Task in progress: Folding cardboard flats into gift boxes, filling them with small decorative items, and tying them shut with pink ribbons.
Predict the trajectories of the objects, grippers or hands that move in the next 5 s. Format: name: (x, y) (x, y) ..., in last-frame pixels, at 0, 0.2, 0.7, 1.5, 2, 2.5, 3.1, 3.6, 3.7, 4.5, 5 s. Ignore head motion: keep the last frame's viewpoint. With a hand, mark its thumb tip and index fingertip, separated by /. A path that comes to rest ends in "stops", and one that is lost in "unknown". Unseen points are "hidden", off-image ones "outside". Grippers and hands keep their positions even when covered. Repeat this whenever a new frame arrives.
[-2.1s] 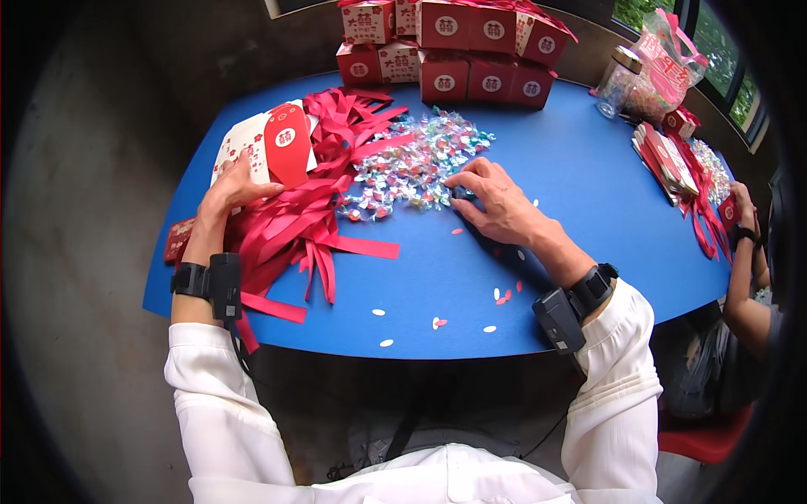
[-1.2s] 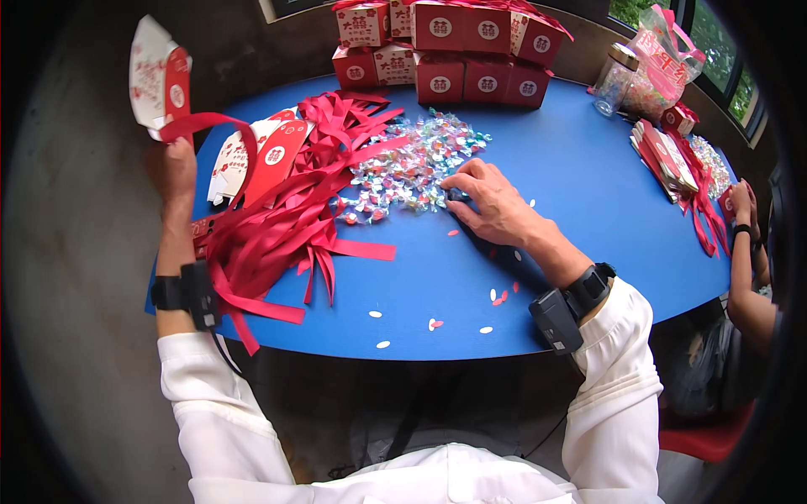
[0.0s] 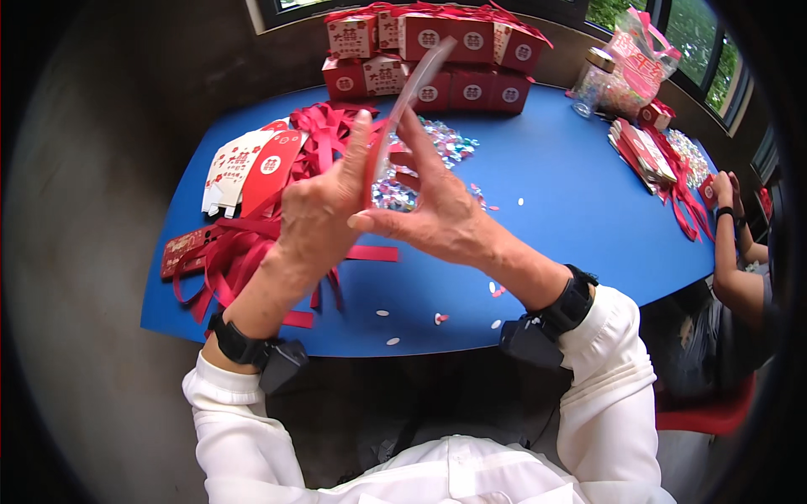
red and white cardboard gift box: (397, 113) (406, 104) (390, 108) (433, 124) (415, 138) (454, 128) (452, 156) (440, 172) (447, 168) (415, 205) (425, 211)
left hand: (367, 183)/(358, 114) (407, 192)/(399, 125) (396, 165)/(406, 131) (412, 212)/(350, 72) (347, 164)/(340, 135) (375, 168)/(374, 163) (432, 234)/(403, 101) (448, 243)/(400, 108) (448, 238)/(402, 106) (381, 267)/(400, 194) (392, 193)/(387, 118)
right hand: (351, 223)/(399, 99) (395, 212)/(414, 111) (420, 192)/(416, 126) (477, 147)/(464, 130) (472, 150)/(465, 140) (513, 130)/(531, 117) (483, 143)/(459, 155) (426, 170)/(432, 196) (439, 220)/(442, 191) (453, 259)/(443, 219) (440, 239)/(449, 213)

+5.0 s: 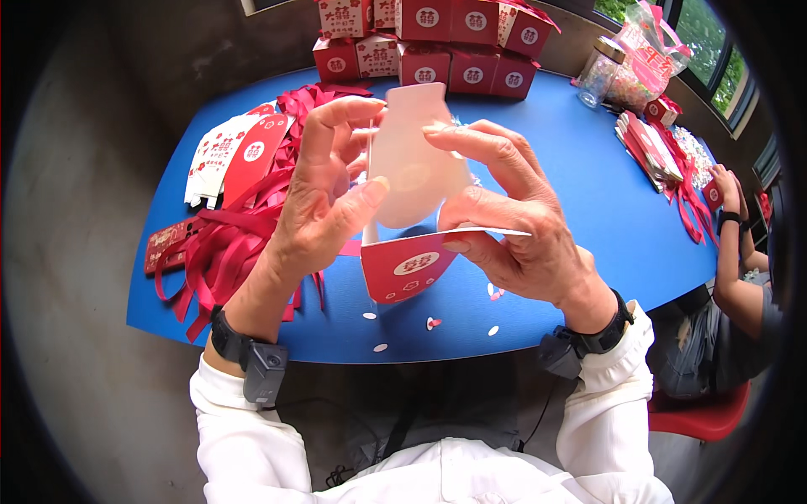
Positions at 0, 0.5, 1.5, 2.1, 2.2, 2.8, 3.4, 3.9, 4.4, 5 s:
red and white cardboard gift box: (414, 208) (421, 211) (451, 197) (456, 191) (457, 192) (453, 192) (445, 193) (447, 183) (463, 200) (457, 212)
left hand: (374, 186)/(369, 96) (369, 210)/(394, 120) (427, 225)/(435, 174) (433, 222)/(434, 155) (432, 224)/(432, 146) (433, 222)/(440, 150) (440, 240)/(440, 162) (442, 237)/(397, 105) (432, 295)/(429, 120) (433, 298)/(427, 124)
right hand: (432, 242)/(443, 211) (440, 215)/(445, 190) (470, 207)/(482, 151) (470, 210)/(472, 164) (462, 216)/(468, 146) (461, 225)/(476, 126) (450, 235)/(459, 135) (456, 231)/(466, 132) (528, 95)/(455, 114) (454, 177)/(429, 124)

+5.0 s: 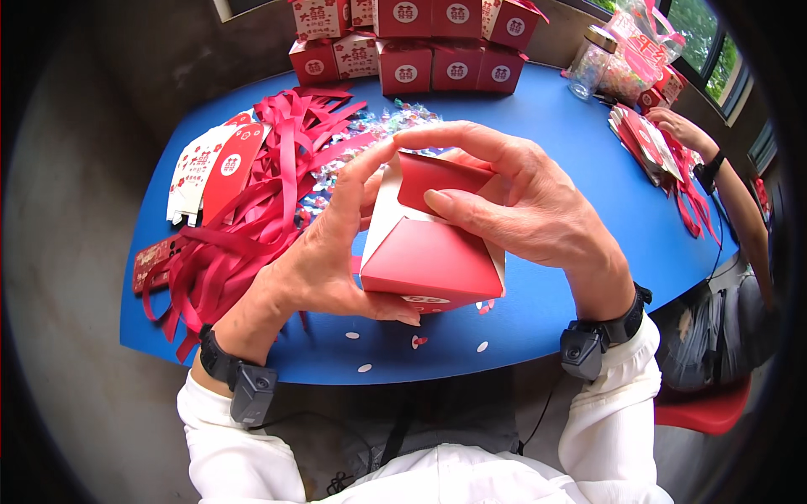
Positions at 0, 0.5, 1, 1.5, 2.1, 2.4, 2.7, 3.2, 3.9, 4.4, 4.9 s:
red and white cardboard gift box: (432, 233) (446, 249) (444, 251) (439, 245) (393, 181) (383, 165) (429, 186) (468, 256) (362, 248) (359, 245) (400, 243)
left hand: (413, 323)/(396, 132) (411, 340)/(406, 138) (414, 338)/(406, 138) (418, 317)/(401, 130) (369, 214)/(334, 105) (279, 147)/(343, 117) (354, 172)/(376, 139) (421, 321)/(426, 167) (317, 296)/(347, 257) (313, 258)/(329, 207) (336, 346)/(359, 180)
right hand: (426, 194)/(398, 133) (451, 217)/(403, 184) (455, 222)/(403, 187) (453, 221)/(413, 173) (518, 214)/(452, 80) (441, 193)/(440, 82) (479, 136)/(467, 113) (477, 177)/(461, 159) (444, 209)/(440, 173) (441, 186)/(444, 177) (446, 178)/(448, 169)

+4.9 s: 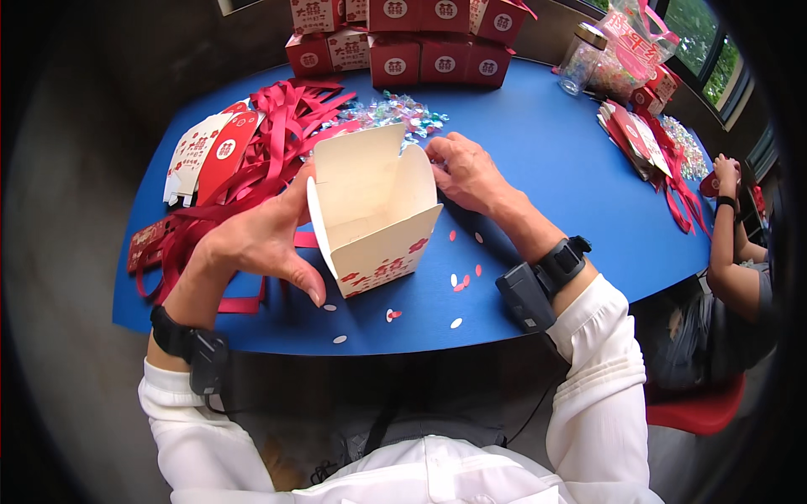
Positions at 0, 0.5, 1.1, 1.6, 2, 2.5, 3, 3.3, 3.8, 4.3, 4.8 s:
red and white cardboard gift box: (372, 214) (346, 215) (346, 215) (361, 187) (371, 191) (376, 180) (336, 159) (349, 174) (375, 168) stops
small wrapped candies: hidden hidden hidden (417, 118) (359, 132) (389, 192) hidden hidden hidden hidden hidden
left hand: (311, 312)/(337, 159) (289, 227)/(364, 137) (315, 122)/(335, 102) (337, 137)/(311, 146) (346, 121)/(333, 135) (347, 120)/(347, 132) (330, 228)/(326, 136) (340, 245)/(344, 152) (376, 224)/(345, 130) (386, 226)/(345, 132) (380, 231)/(346, 132)
right hand: (423, 162)/(426, 154) (416, 161)/(427, 156) (411, 153)/(424, 155) (395, 131)/(405, 129) (371, 146)/(362, 118) (356, 116)/(367, 101) (361, 80)/(366, 90) (401, 159)/(394, 142) (390, 139)/(383, 129) (398, 105)/(398, 106) (402, 64)/(404, 71)

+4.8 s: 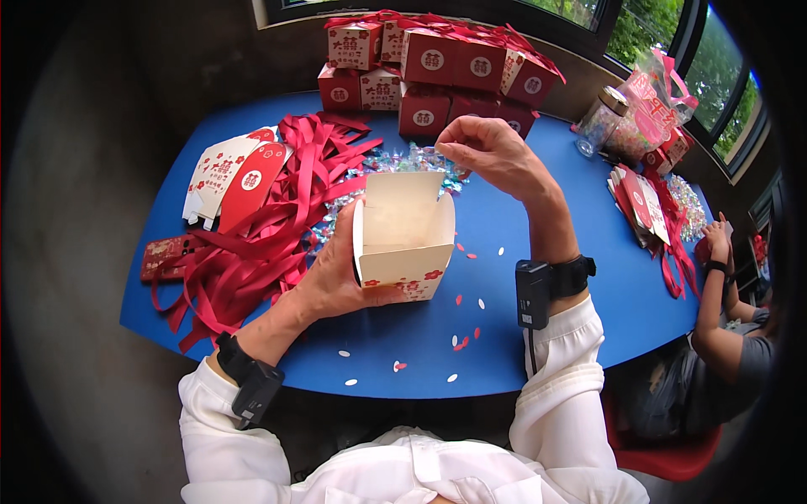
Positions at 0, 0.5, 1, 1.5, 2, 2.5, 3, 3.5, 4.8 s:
red and white cardboard gift box: (403, 239) (399, 244) (348, 196) (362, 207) (397, 240) (398, 245) (400, 250) (398, 248) (415, 280)
small wrapped candies: (444, 156) (403, 231) (397, 237) (391, 242) (386, 246) (387, 249) (387, 251) (386, 251) (403, 290)
small wrapped candies: hidden hidden hidden (433, 204) (437, 182) (442, 149) (403, 225) (402, 252) (416, 305)
left hand: (399, 299)/(378, 200) (395, 297)/(374, 197) (360, 234)/(336, 186) (368, 254)/(339, 187) (386, 290)/(368, 194) unknown
right hand: (439, 144)/(439, 148) (402, 193)/(400, 182) (418, 242)/(409, 214) (429, 217)/(426, 205) (444, 191)/(442, 181) (450, 169)/(446, 153) (413, 225)/(413, 196) (410, 229)/(414, 207) (440, 192)/(444, 171)

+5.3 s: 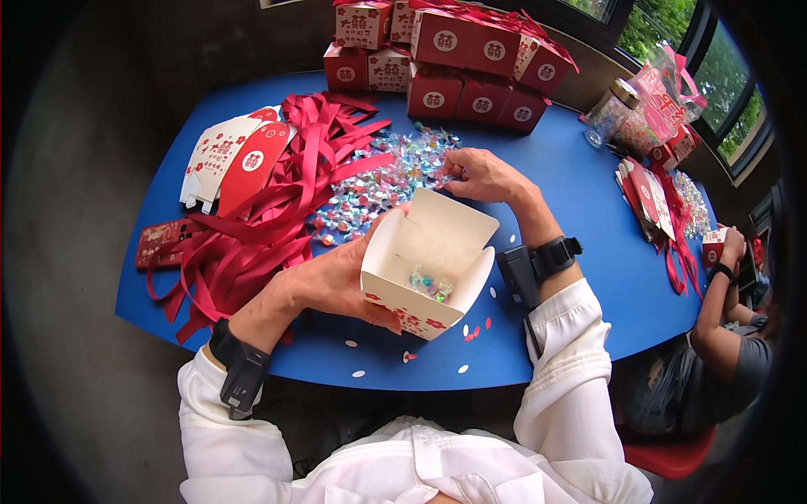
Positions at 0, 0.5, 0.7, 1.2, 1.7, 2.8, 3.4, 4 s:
red and white cardboard gift box: (426, 265) (404, 222) (406, 222) (398, 226) (404, 218) (398, 214) (369, 176) (305, 136)
small wrapped candies: (448, 175) (459, 141) (464, 122) (426, 202) hidden hidden hidden hidden
left hand: (391, 332)/(410, 251) (393, 284)/(401, 212) (398, 277)/(406, 220) (393, 286)/(395, 196) (391, 283)/(386, 181) (393, 278)/(385, 184) (380, 249)/(375, 199) (332, 186)/(316, 158)
right hand: (450, 183)/(446, 166) (459, 166)/(454, 154) (460, 132)/(451, 125) (425, 189)/(413, 167) (438, 187)/(438, 165) (454, 145)/(461, 140) (437, 125)/(436, 119) (311, 242)/(290, 215)

